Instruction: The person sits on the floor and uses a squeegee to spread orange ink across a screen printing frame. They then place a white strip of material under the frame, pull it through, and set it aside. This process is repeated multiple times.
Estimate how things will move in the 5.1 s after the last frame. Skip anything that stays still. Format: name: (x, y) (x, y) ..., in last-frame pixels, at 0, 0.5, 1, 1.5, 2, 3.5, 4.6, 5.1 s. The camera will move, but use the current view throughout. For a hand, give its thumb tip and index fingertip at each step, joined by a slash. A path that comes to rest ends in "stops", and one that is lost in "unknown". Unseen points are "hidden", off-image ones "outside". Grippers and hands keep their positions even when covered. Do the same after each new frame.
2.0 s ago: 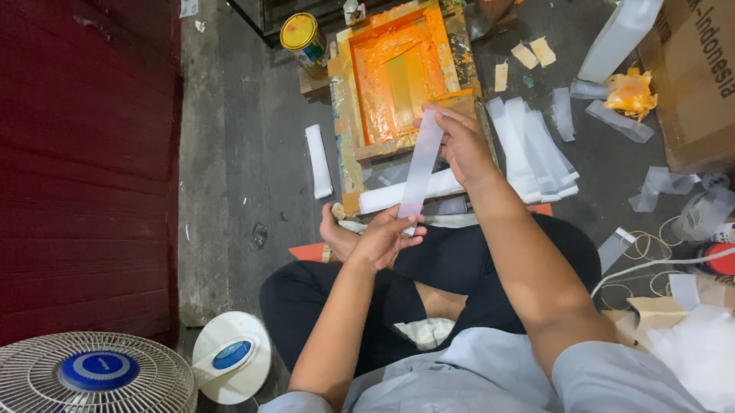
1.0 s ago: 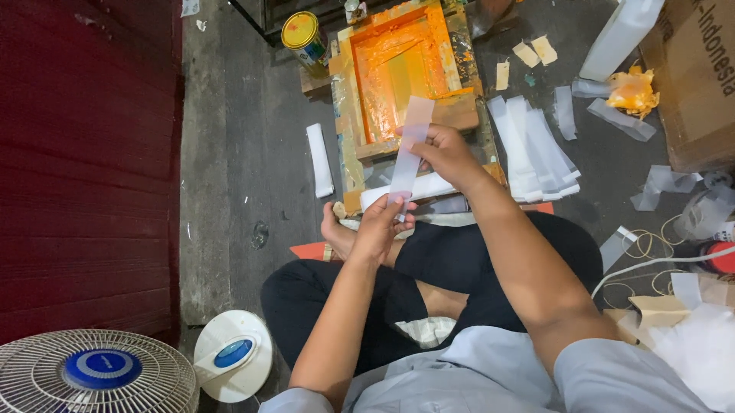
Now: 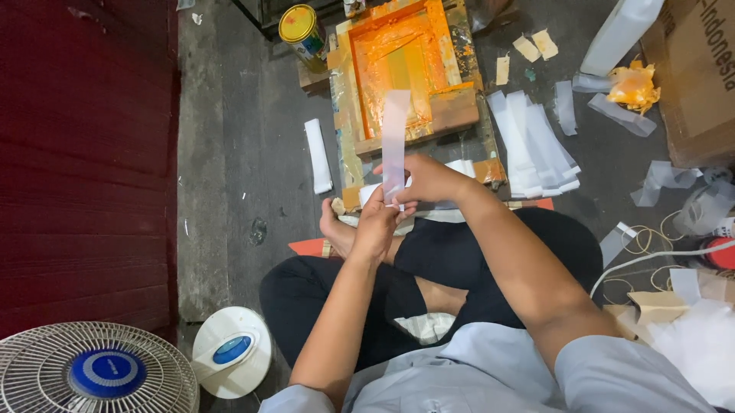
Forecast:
translucent white strip: (394, 147) (401, 159) (403, 189) (385, 180) (391, 172) (408, 118) (406, 121) hidden
wooden squeegee: (454, 109) (454, 109) (454, 109) (454, 109) (454, 109) (444, 37) (443, 53) (447, 86)
wooden screen printing frame with orange ink: (403, 72) (403, 72) (403, 72) (403, 72) (403, 72) (389, 43) (392, 52) (400, 71)
left hand: (398, 207)/(399, 179) (397, 213)/(400, 190) (387, 239)/(390, 219) (378, 235)/(383, 215) (383, 223)/(380, 207) (413, 135)/(413, 131) (379, 150)/(361, 137) (364, 152)/(348, 136)
right hand: (392, 201)/(384, 185) (401, 168)/(406, 162) (417, 144)/(415, 135) (404, 113)/(398, 98) (446, 128)/(425, 97) (424, 84)/(419, 59) (430, 103)/(420, 71) (439, 137)/(419, 98)

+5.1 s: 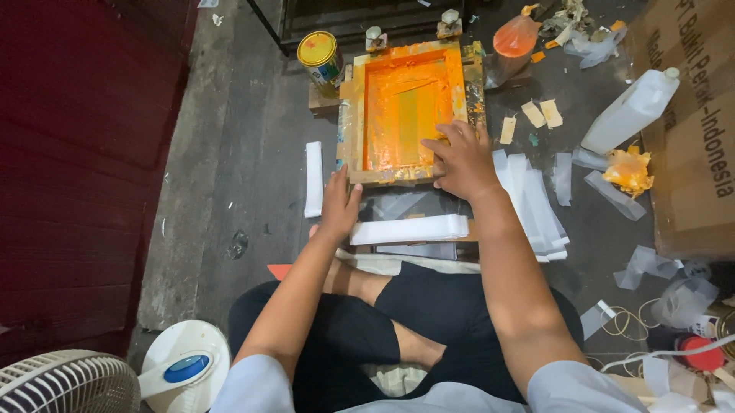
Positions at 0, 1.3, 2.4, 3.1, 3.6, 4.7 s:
wooden squeegee: (455, 140) (438, 135) (399, 124) (397, 165) (393, 109) (397, 116)
left hand: (359, 186)/(345, 166) (369, 208)/(352, 176) stops
right hand: (437, 187)/(425, 145) (440, 139)/(432, 128) (400, 131)/(397, 125) (410, 179)/(404, 173) (397, 119)/(393, 108) (403, 129)/(396, 116)

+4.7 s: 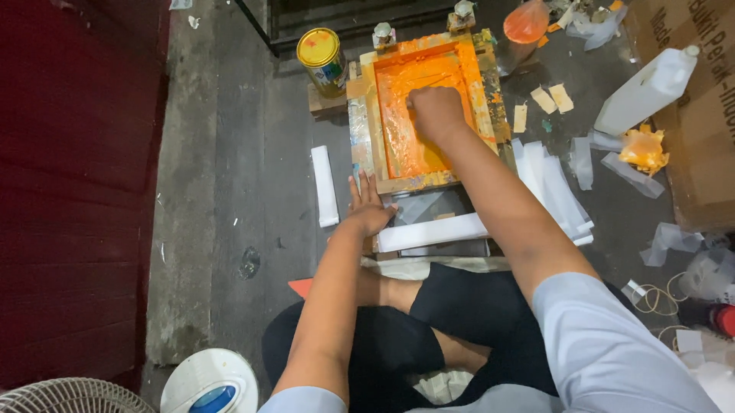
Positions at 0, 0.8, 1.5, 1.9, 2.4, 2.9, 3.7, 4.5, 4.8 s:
wooden squeegee: (415, 104) (416, 141) (410, 128) (416, 165) (412, 157) (411, 81) (419, 161) (413, 138) (417, 157)
right hand: (423, 119)/(414, 105) (431, 147)/(418, 144) (420, 141)/(412, 131) (432, 171)/(421, 172) (426, 166)/(420, 163) (423, 86)/(413, 86) (433, 167)/(439, 168) (432, 144)/(428, 146) (432, 165)/(416, 161)

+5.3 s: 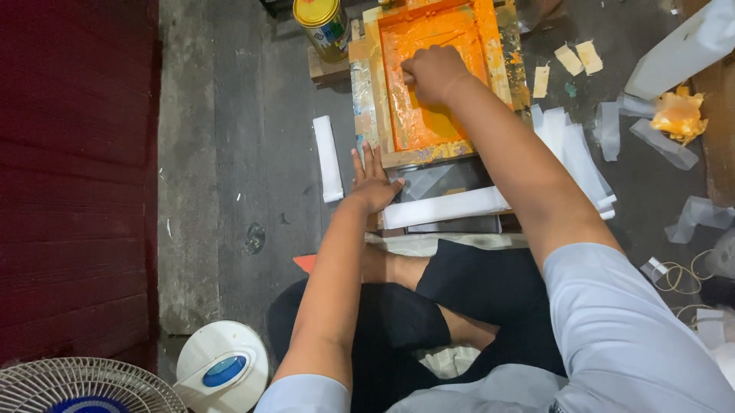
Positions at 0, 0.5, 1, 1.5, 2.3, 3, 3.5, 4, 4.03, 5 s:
wooden squeegee: (411, 76) (421, 138) (426, 100) (415, 80) (419, 72) (424, 134) (420, 133) (418, 130) (419, 130) (422, 82)
right hand: (424, 86)/(418, 84) (438, 141)/(435, 142) (431, 104)/(424, 99) (424, 87)/(416, 80) (436, 85)/(423, 80) (446, 143)/(427, 137) (434, 140)/(427, 145) (431, 137)/(426, 144) (431, 137)/(425, 144) (420, 92)/(412, 65)

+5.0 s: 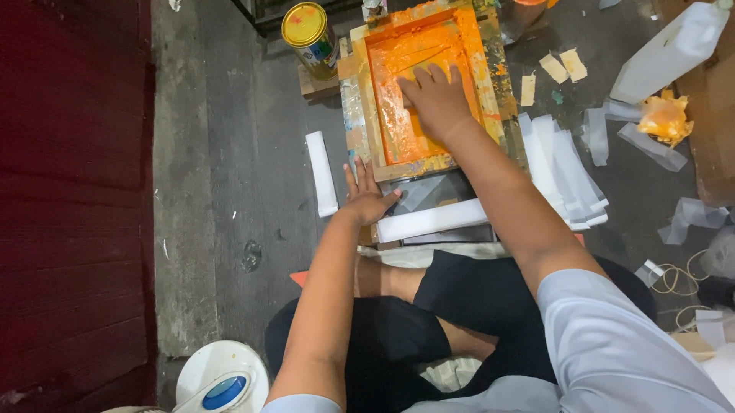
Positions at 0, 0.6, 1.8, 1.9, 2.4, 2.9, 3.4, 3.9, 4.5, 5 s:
wooden squeegee: (412, 95) (407, 141) (404, 93) (406, 93) (409, 139) (406, 96) (407, 145) (410, 105) (402, 137) (407, 107)
right hand: (411, 105)/(402, 79) (412, 144)/(414, 144) (409, 101)/(402, 89) (412, 101)/(402, 84) (422, 146)/(412, 144) (420, 106)/(399, 89) (416, 152)/(413, 152) (419, 114)/(400, 94) (412, 145)/(410, 147) (420, 119)/(403, 101)

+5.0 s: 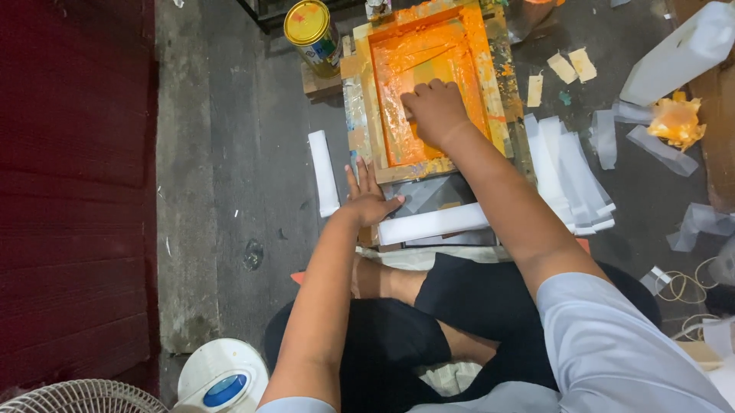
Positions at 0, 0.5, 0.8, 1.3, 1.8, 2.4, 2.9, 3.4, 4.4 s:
wooden squeegee: (411, 109) (406, 138) (410, 106) (407, 149) (404, 113) (486, 135) (491, 134) (488, 134) (497, 83)
wooden screen printing frame with orange ink: (427, 89) (427, 89) (427, 89) (427, 89) (427, 89) (427, 89) (427, 89) (425, 93) (419, 75)
right hand: (424, 121)/(407, 103) (415, 145)/(413, 143) (413, 114)/(406, 103) (423, 162)/(414, 155) (420, 120)/(410, 123) (494, 151)/(471, 132) (488, 162)/(467, 134) (478, 170)/(465, 136) (469, 129)/(472, 101)

